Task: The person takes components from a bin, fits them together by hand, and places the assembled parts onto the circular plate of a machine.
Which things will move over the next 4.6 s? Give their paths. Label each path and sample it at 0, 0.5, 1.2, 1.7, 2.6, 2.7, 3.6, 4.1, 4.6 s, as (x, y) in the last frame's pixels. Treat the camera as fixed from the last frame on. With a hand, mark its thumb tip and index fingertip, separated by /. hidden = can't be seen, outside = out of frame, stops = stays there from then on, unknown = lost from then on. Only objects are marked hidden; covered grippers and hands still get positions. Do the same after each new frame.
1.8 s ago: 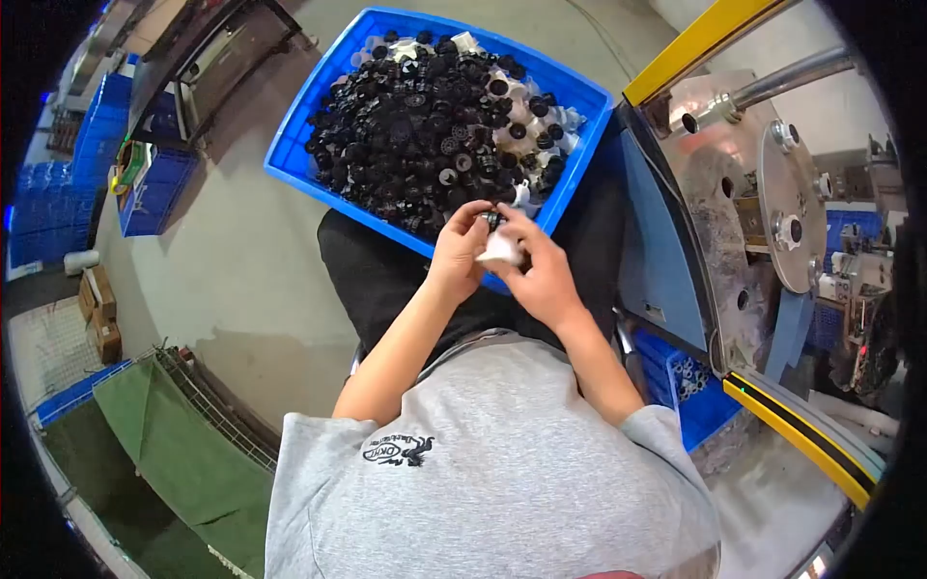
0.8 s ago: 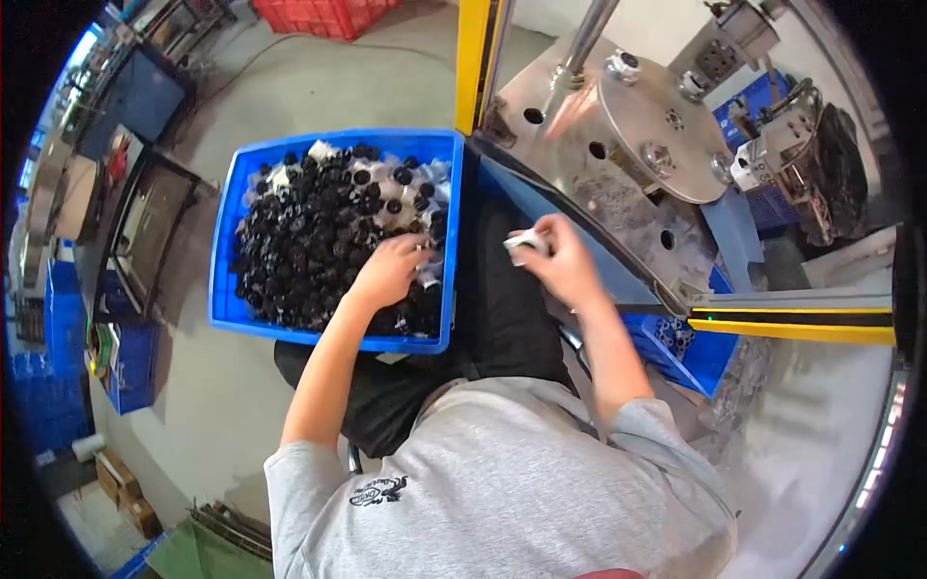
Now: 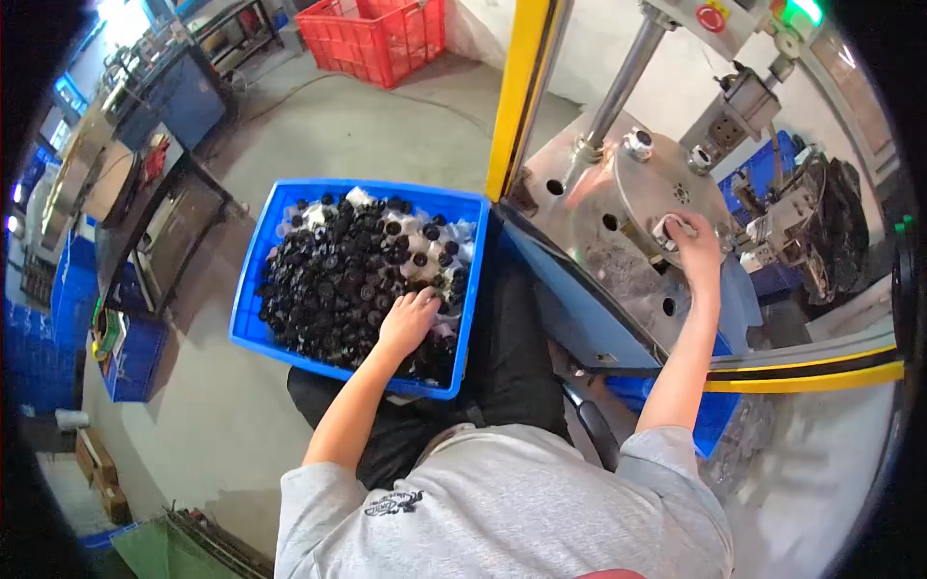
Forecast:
white plastic housing: (668, 229) (634, 146) stops
white plastic housing: hidden (428, 352) (566, 308) (669, 227) (650, 231) stops
black plastic cap: hidden (433, 366) (571, 317) (671, 223) (656, 227) stops
white plastic housing: hidden hidden hidden hidden (427, 343) (430, 358) (458, 366) (482, 335) (504, 317)
black plastic cap: hidden hidden hidden hidden hidden hidden (460, 372) (496, 336) hidden
left hand: (433, 320)/(436, 299) (424, 359)/(425, 341) (449, 330)/(443, 324) (439, 342)/(434, 328) (424, 353)/(426, 329) (432, 362)/(436, 341) (464, 383)/(444, 323) (489, 368)/(466, 305) (436, 327)/(437, 311)
right hand: (673, 223)/(674, 217) (436, 382)/(427, 349) (578, 311)/(574, 296) (672, 221)/(672, 213) (448, 367)/(430, 336) (436, 373)/(424, 354) (455, 393)/(449, 355) (481, 359)/(473, 325) (497, 327)/(507, 301)

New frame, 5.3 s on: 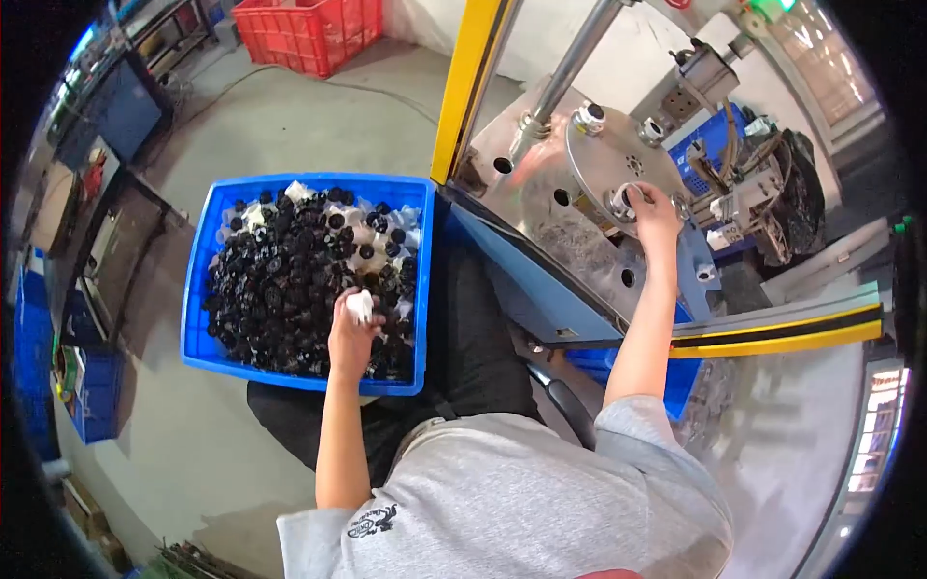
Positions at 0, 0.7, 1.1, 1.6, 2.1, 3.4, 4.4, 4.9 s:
white plastic housing: (632, 198) (603, 126) (603, 126) (603, 126) (603, 126) (603, 126) hidden hidden
white plastic housing: (359, 305) (407, 345) (425, 363) (588, 229) (627, 199) (589, 118) stops
black plastic cap: hidden (421, 341) (431, 370) (543, 276) (631, 195) (595, 111) stops
white plastic housing: hidden hidden hidden hidden hidden (375, 324) (564, 250) (632, 200)
black plastic cap: hidden hidden hidden hidden hidden (358, 337) (570, 258) (638, 198)
left hand: (348, 308)/(355, 289) (394, 351)/(395, 325) (433, 375)/(415, 332) (374, 307)/(371, 287) (365, 304)/(361, 304) (364, 338)/(359, 316) (371, 262)/(375, 249) (371, 268)/(372, 258)
right hand: (630, 191)/(632, 190) (415, 357)/(393, 335) (423, 383)/(405, 352) (588, 240)/(594, 222) (633, 193)/(640, 187) (383, 341)/(371, 303) (555, 258)/(565, 240) (633, 189)/(638, 180)

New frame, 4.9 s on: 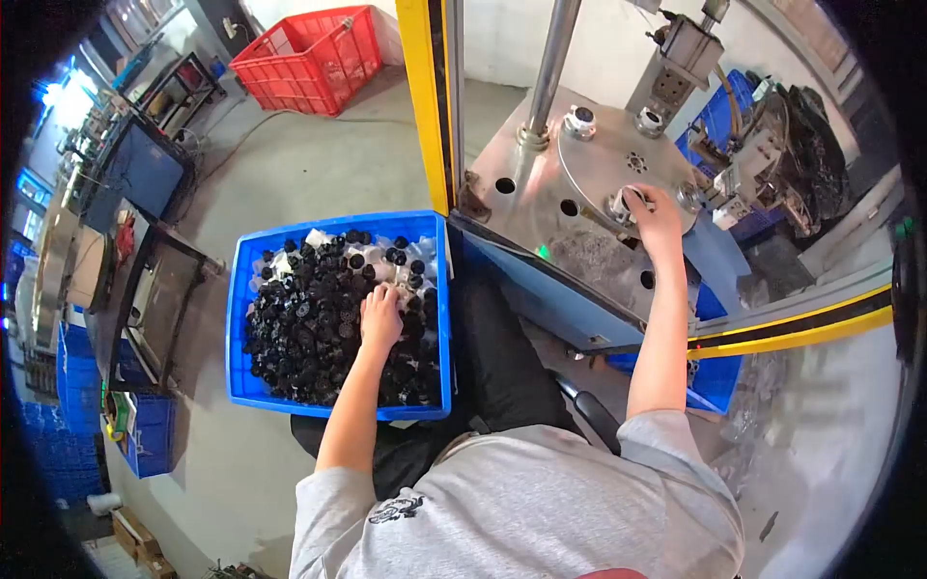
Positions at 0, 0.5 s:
white plastic housing: (632, 201) (609, 207)
black plastic cap: (637, 198) (615, 201)
left hand: (395, 302)/(394, 292) (399, 349)/(391, 334)
right hand: (630, 191)/(637, 178) (427, 350)/(396, 334)

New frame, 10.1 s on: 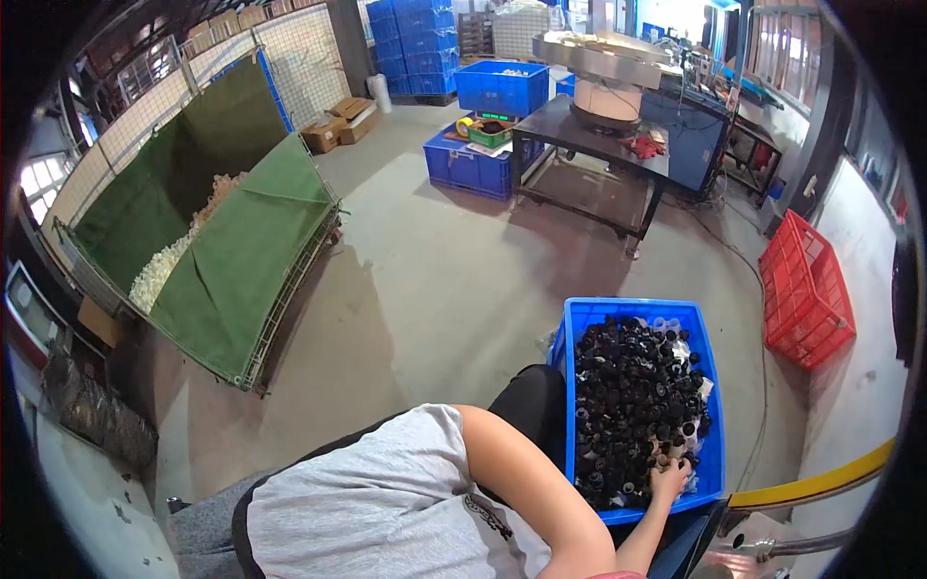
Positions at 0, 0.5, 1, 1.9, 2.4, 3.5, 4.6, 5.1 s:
white plastic housing: hidden hidden hidden (609, 473) (601, 497) outside (779, 575) (779, 575)
black plastic cap: hidden hidden hidden (629, 493) (607, 501) outside (785, 575) (785, 575)
left hand: outside outside (600, 578)/outside (608, 487)/(624, 462) (589, 515)/(615, 501) (601, 433)/(620, 425) (602, 436)/(610, 423) (610, 438)/(622, 424)
right hand: (655, 474)/(668, 465) (653, 473)/(667, 465) (655, 469)/(664, 468) (620, 495)/(626, 486) (588, 515)/(603, 503) outside (653, 471)/(661, 473) (649, 467)/(657, 465)

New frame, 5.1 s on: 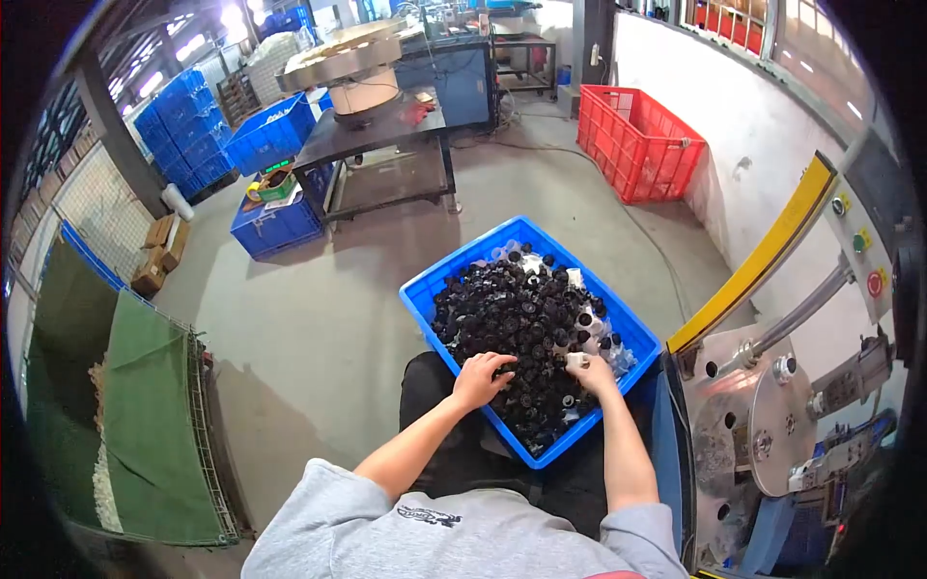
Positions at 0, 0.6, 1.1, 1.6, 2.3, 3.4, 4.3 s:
white plastic housing: (577, 362) (547, 387) (598, 417) (762, 434) hidden hidden (760, 364)
black plastic cap: (505, 368) (530, 387) (600, 425) (767, 433) hidden hidden (766, 360)
white plastic housing: hidden hidden hidden hidden hidden (582, 370) (550, 428)
black plastic cap: hidden hidden hidden hidden hidden (513, 362) (544, 420)
left hand: (511, 376)/(513, 358) (537, 385)/(542, 384) (556, 415)/(559, 423) (506, 372)/(512, 357) (508, 378)/(509, 364) (507, 368)/(515, 362) (545, 431)/(571, 409)
right hand: (572, 372)/(580, 365) (540, 401)/(555, 377) (591, 433)/(606, 409) (778, 436)/(779, 432) (604, 384)/(598, 373) (579, 387)/(582, 368) (553, 423)/(547, 413)

